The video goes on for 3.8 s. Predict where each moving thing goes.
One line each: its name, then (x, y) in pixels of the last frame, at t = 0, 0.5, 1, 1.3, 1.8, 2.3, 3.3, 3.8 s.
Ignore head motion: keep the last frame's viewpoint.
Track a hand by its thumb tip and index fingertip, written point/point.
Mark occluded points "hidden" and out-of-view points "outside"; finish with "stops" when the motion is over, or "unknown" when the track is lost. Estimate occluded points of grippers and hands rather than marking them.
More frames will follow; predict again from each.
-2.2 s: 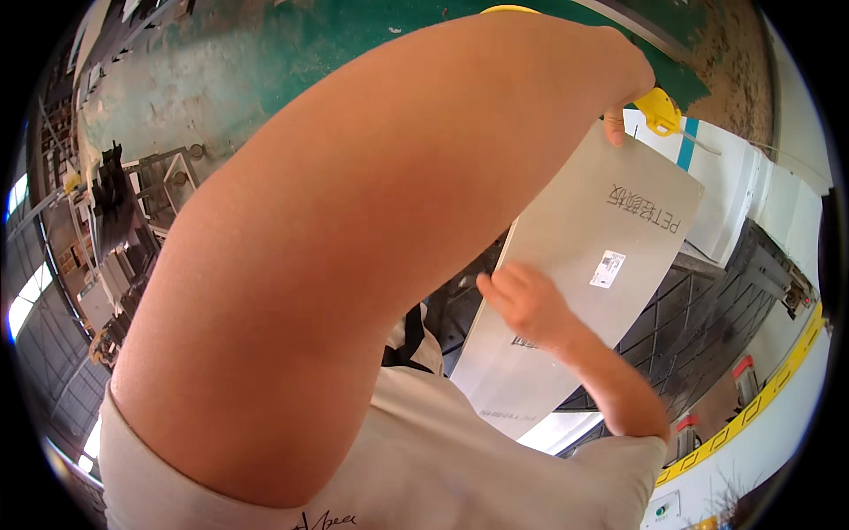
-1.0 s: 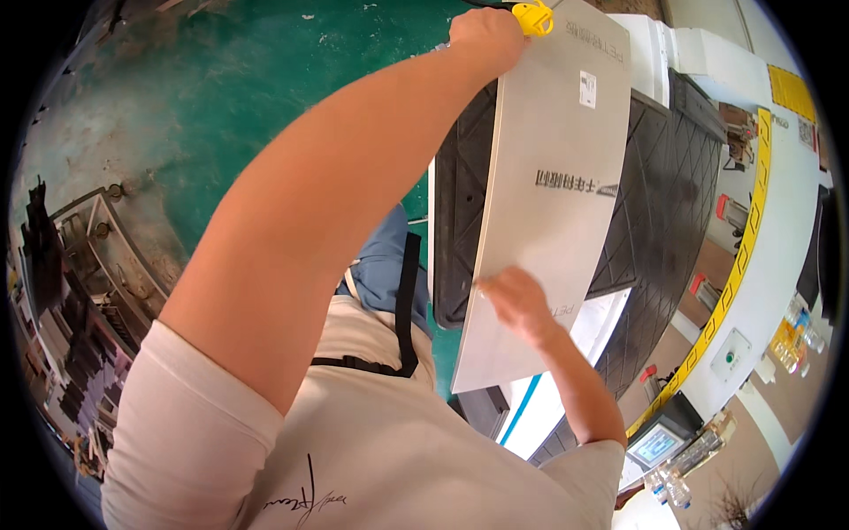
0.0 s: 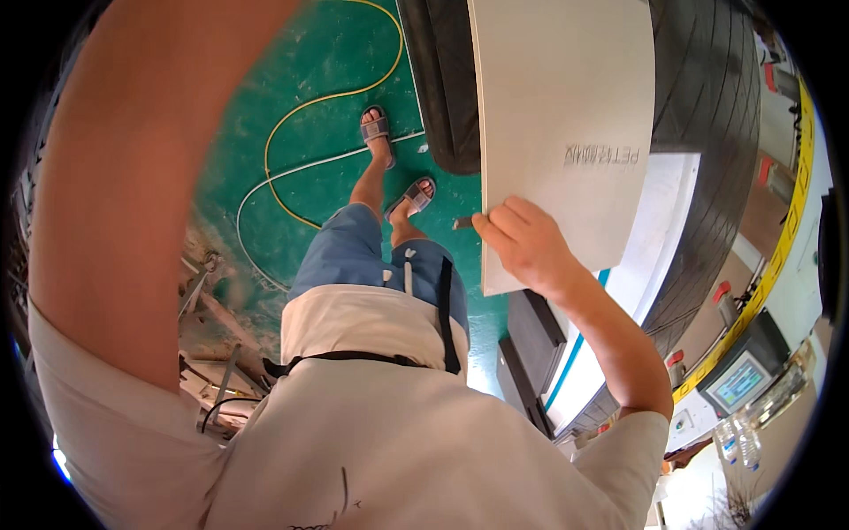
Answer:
long beige PET panel: (564, 93) (547, 85) (560, 12) (570, 34) (574, 41) (560, 43) (536, 10) (536, 10)
yellow air blow gun with hose: outside outside outside hidden hidden hidden (355, 159) (376, 237)
small metal scraper blade: (463, 223) (492, 293) outside hidden outside outside (505, 298) (558, 254)
right hand: (496, 240)/(483, 222) (495, 307)/(494, 298) outside unknown

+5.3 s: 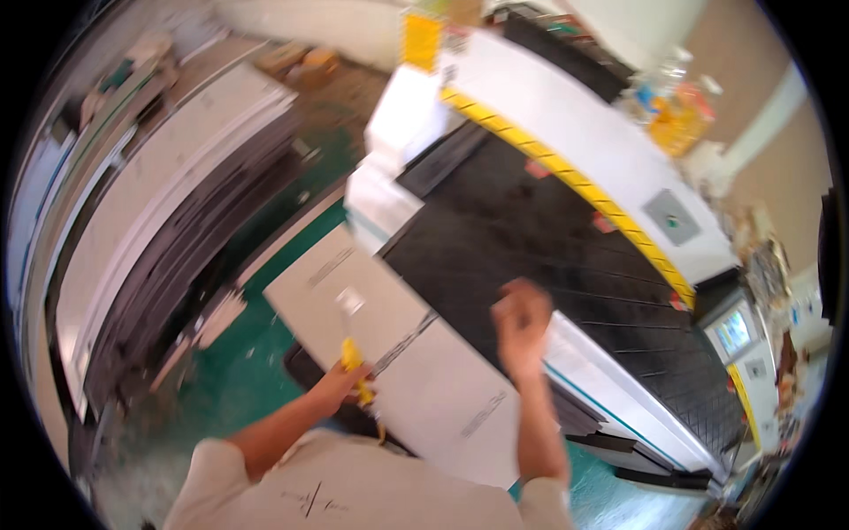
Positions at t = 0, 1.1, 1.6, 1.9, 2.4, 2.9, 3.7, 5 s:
long beige PET panel: (405, 351) (412, 356) (400, 333) (400, 342) (400, 342) (400, 342) (425, 358) (440, 363)
yellow air blow gun with hose: (352, 358) (368, 477) (367, 450) (476, 491) (407, 342) (244, 284) (310, 319) (342, 290)
small metal scraper blade: hidden hidden hidden hidden hidden hidden (628, 307) (540, 410)
left hand: (368, 367)/(368, 370) (306, 322)/(336, 321) (343, 248)/(332, 241) (342, 259)/(326, 262) (341, 380)/(361, 368) (259, 299)/(259, 309) (313, 342)/(312, 305) (335, 330)/(346, 280)
right hand: (502, 306)/(513, 287) (373, 496)/(365, 487) (375, 469)/(370, 459) (465, 498)/(452, 498) (378, 352)/(395, 334) (653, 253)/(662, 250) (621, 318)/(622, 313) (553, 422)/(550, 413)

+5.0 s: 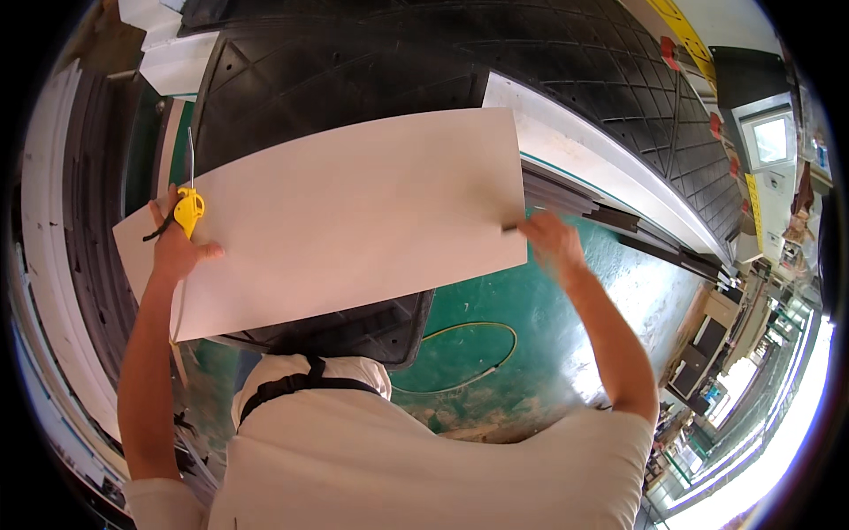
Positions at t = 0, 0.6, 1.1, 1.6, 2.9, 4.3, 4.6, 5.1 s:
long beige PET panel: (338, 223) (330, 224) (324, 225) (313, 225) (273, 224) (307, 215) (312, 203) (301, 204)
yellow air blow gun with hose: (188, 209) (193, 207) (196, 205) (203, 204) (158, 308) (170, 312) (175, 323) (171, 323)
small metal scraper blade: (511, 228) (414, 134) (518, 99) (513, 98) (219, 158) hidden (133, 204) (121, 216)
right hand: (534, 240)/(525, 230) (430, 150)/(432, 148) (516, 112)/(521, 109) (512, 109)/(515, 107) (217, 159)/(217, 159) (142, 209)/(145, 202) (135, 213)/(135, 209) (125, 214)/(125, 213)

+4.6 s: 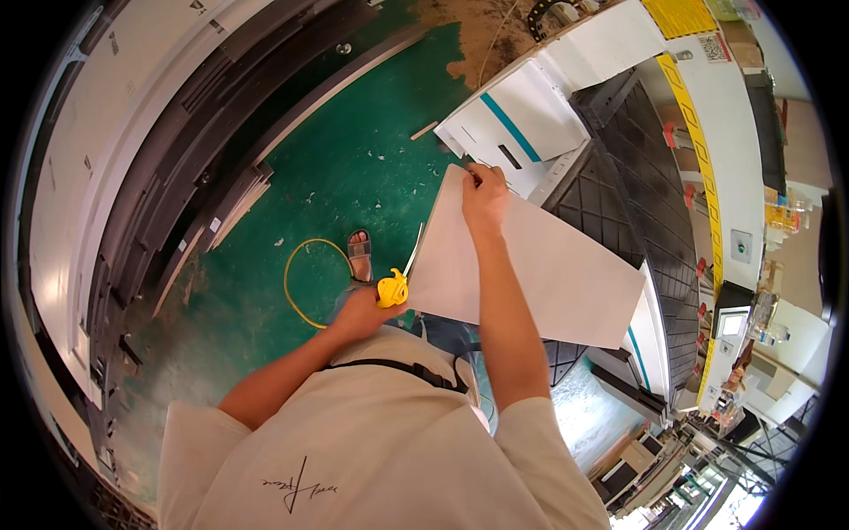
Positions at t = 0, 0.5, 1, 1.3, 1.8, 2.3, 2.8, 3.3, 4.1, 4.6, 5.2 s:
long beige PET panel: (533, 265) (512, 257) (523, 243) (532, 257) stops
yellow air blow gun with hose: (393, 289) (383, 286) (344, 317) (349, 392) (393, 412) (417, 403) (405, 406) (446, 415) (498, 426) (602, 392) (510, 424)
small metal scraper blade: (470, 164) (441, 155) (382, 319) (388, 308) (399, 289) (407, 296) (415, 303) (561, 335) (624, 326) (626, 314) (668, 307)
left hand: (406, 305)/(393, 302) (405, 302)/(396, 293) (379, 319)/(367, 303) (368, 392)/(357, 394) (410, 410)/(400, 411) (429, 401)/(420, 403) (422, 403)/(416, 406) (459, 415)/(452, 415) (508, 422)/(494, 421) (602, 399)/(595, 405) (520, 412)/(513, 420)
right hand: (465, 172)/(465, 168) (453, 161)/(453, 159) (398, 300)/(402, 302) (420, 229)/(420, 230) (411, 289)/(408, 290) (510, 322)/(506, 326) (431, 291)/(424, 296) (577, 325)/(569, 332) (624, 328)/(624, 327) (624, 321)/(622, 319) (669, 308)/(670, 306)

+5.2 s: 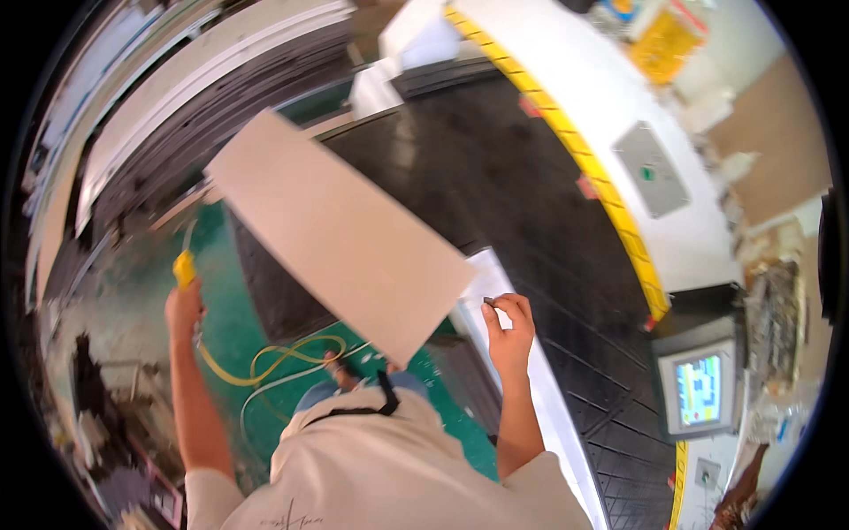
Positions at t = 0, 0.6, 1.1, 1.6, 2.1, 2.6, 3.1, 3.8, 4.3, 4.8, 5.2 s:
long beige PET panel: (338, 232) (338, 232) (338, 232) (345, 230) (355, 240) (350, 256) (347, 273) (324, 272) (329, 231) (337, 218) (376, 280)
yellow air blow gun with hose: (184, 269) (354, 330) (368, 320) (450, 373) (375, 397) (358, 384) (338, 371) (442, 401) (551, 301) (583, 265) (579, 431)
small metal scraper blade: (490, 302) (686, 117) hidden hidden hidden hidden hidden hidden hidden hidden hidden
left hand: (200, 277)/(202, 300) (382, 336)/(387, 328) (353, 339)/(369, 346) (234, 224)/(245, 195) (220, 171)/(220, 171) (201, 223)/(201, 200) (233, 307)/(236, 278) (199, 277)/(227, 263) (211, 214)/(203, 199) (187, 215)/(190, 207) (208, 204)/(207, 196)
right hand: (492, 305)/(497, 303) (688, 135)/(696, 111) (375, 340)/(371, 332) (444, 391)/(433, 390) (365, 417)/(363, 409) (355, 402)/(351, 400) (347, 387)/(349, 390) (426, 423)/(425, 412) (525, 279)/(541, 260) (554, 251)/(547, 246) (571, 422)/(560, 420)

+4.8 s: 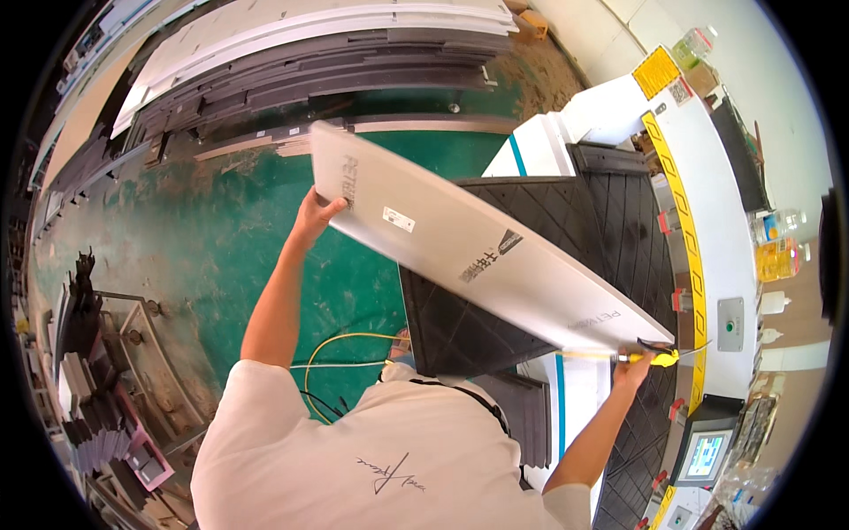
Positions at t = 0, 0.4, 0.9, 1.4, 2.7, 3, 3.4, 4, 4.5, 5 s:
long beige PET panel: (478, 252) (511, 323) (500, 457) outside outside outside outside outside outside outside
yellow air blow gun with hose: (662, 358) (621, 466) outside outside outside outside outside outside outside outside
left hand: (334, 199)/(323, 182) (420, 219)/(393, 197) (562, 373)/(566, 357) outside outside outside outside outside outside outside
right hand: (648, 343)/(641, 336) (619, 459)/(608, 457) outside outside outside outside outside outside outside outside

